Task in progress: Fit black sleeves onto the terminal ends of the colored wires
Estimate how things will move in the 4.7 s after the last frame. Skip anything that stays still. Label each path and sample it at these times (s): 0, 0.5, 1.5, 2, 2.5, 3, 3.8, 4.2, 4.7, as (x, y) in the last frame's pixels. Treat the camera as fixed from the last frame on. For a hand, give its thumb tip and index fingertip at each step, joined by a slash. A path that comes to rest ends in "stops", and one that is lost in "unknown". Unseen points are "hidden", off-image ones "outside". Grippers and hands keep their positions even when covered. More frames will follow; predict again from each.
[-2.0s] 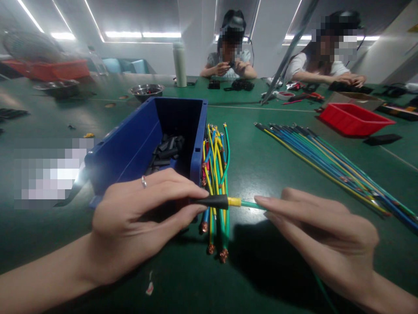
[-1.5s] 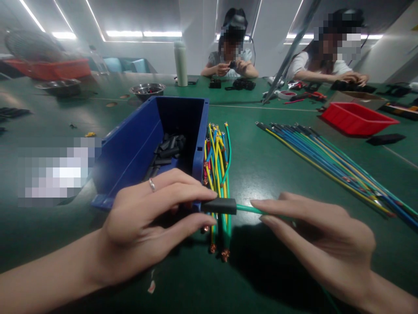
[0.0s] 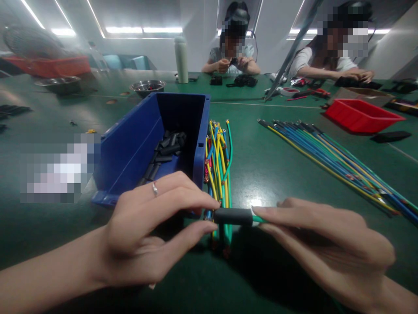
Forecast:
green and yellow wire with terminal: (304, 242) (304, 241) (291, 236) (287, 236) (285, 212) (296, 212) (299, 207) (325, 172) (310, 178)
black sleeve: (233, 216) (234, 215) (231, 211) (226, 210) (224, 206) (220, 211) (224, 208) (255, 151) (239, 157)
left hand: (205, 218)/(216, 209) (198, 214)/(208, 209) (192, 199)/(203, 202) (193, 199)/(206, 201) (200, 206)/(204, 208) (195, 201)/(198, 217) (196, 203)/(202, 218) (204, 230)/(218, 229) (232, 277)/(234, 273)
right hand: (263, 224)/(250, 216) (263, 221)/(252, 213) (260, 225)/(241, 217) (261, 226)/(238, 213) (270, 213)/(250, 209) (287, 220)/(255, 200) (297, 210)/(255, 198) (303, 174)/(281, 154) (290, 181)/(273, 169)

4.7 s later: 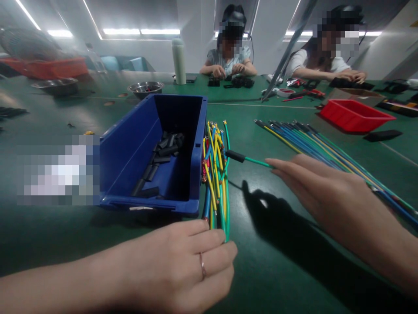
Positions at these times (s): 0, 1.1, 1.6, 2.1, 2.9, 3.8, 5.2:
green and yellow wire with terminal: hidden (310, 189) (304, 171) (306, 171) hidden (301, 151) (301, 151)
black sleeve: (236, 156) (249, 151) (249, 138) (250, 138) hidden (261, 124) (261, 124)
green and yellow wire with ring terminal: (229, 149) (229, 149) (229, 149) (229, 149) (229, 149) (229, 149) (235, 156)
right hand: (285, 179)/(268, 168) (306, 186)/(299, 191) (300, 175)/(291, 175) (298, 173)/(299, 177) unknown

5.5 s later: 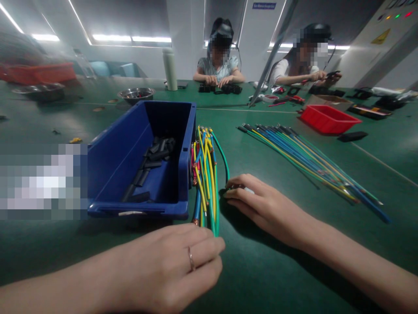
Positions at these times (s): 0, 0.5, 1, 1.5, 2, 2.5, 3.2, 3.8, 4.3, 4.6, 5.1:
green and yellow wire with ring terminal: (225, 160) (229, 164) (230, 166) (260, 163) (202, 145) (196, 214) (215, 224) (235, 246) (235, 225) (253, 222) (262, 232)
left hand: (216, 271)/(221, 271) (214, 273)/(220, 272) (214, 271)/(221, 270) (214, 270)/(222, 269) (193, 243)/(215, 245) (194, 230)/(200, 246) (200, 251)/(207, 251) (194, 254)/(200, 273) (200, 271)/(210, 269) (187, 240)/(180, 270) (214, 256)/(191, 283)
right hand: (231, 201)/(224, 199) (246, 176)/(247, 189) (241, 186)/(231, 168) (241, 193)/(240, 189) (239, 204)/(236, 213) (258, 195)/(241, 193) (249, 218)/(224, 210) (256, 232)/(244, 228) (256, 239)/(225, 224) (249, 223)/(246, 216) (247, 250)/(236, 236)

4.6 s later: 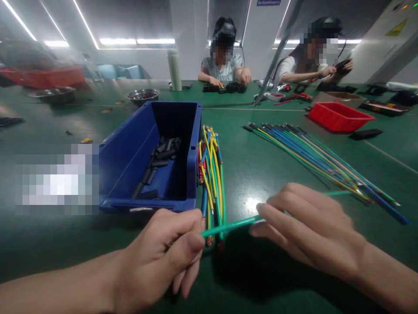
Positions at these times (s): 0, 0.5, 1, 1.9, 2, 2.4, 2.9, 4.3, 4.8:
green and yellow wire with ring terminal: (265, 217) (273, 227) (277, 221) (282, 210) (283, 211) (286, 212) stops
left hand: (199, 234)/(191, 265) (225, 251)/(201, 277) (218, 231)/(208, 261) (185, 210)/(179, 216) (178, 192)/(173, 192) (178, 182)/(173, 180) (178, 181)/(174, 174) unknown
right hand: (258, 221)/(255, 214) (257, 247)/(246, 233) (257, 224)/(255, 227) (252, 214)/(246, 208) (253, 214)/(246, 208) (255, 213)/(250, 209) stops

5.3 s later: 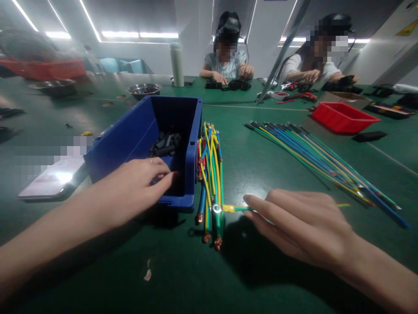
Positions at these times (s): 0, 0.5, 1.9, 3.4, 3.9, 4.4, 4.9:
green and yellow wire with ring terminal: (287, 208) (286, 205) (285, 212) (277, 212) (282, 209) (285, 221) (281, 218)
black sleeve: hidden (188, 182) (206, 212) (217, 211) (223, 206) (227, 213) (229, 218)
left hand: (175, 173)/(171, 183) (171, 199)/(186, 189) (203, 214)/(213, 208) (210, 239)/(212, 206) (199, 211)/(208, 198) (202, 211)/(211, 203) (201, 216)/(213, 207)
right hand: (252, 210)/(248, 207) (256, 200)/(254, 196) (250, 213)/(242, 204) (245, 217)/(240, 207) (250, 207)/(244, 199) (251, 211)/(240, 199) (245, 216)/(239, 205)

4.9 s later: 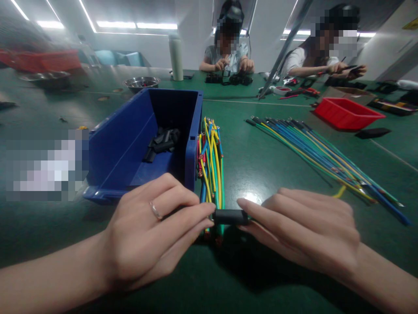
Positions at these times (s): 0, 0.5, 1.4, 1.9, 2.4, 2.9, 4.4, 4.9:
green and yellow wire with ring terminal: (287, 218) (291, 221) (293, 218) (289, 209) (290, 213) (302, 198) (298, 196) (284, 183)
black sleeve: (231, 217) (232, 216) (231, 216) (227, 207) (226, 211) (225, 201) (239, 156) (239, 141)
left hand: (202, 214)/(215, 206) (201, 215)/(214, 208) (201, 213)/(213, 195) (198, 210)/(214, 199) (192, 205)/(208, 201) (191, 202)/(204, 199) (224, 260)/(224, 259) (221, 265)/(231, 256)
right hand: (247, 215)/(242, 204) (247, 215)/(243, 201) (270, 220)/(248, 207) (268, 217)/(246, 199) (263, 217)/(245, 202) (273, 212)/(275, 200) (281, 183)/(285, 184) (287, 186)/(286, 184)

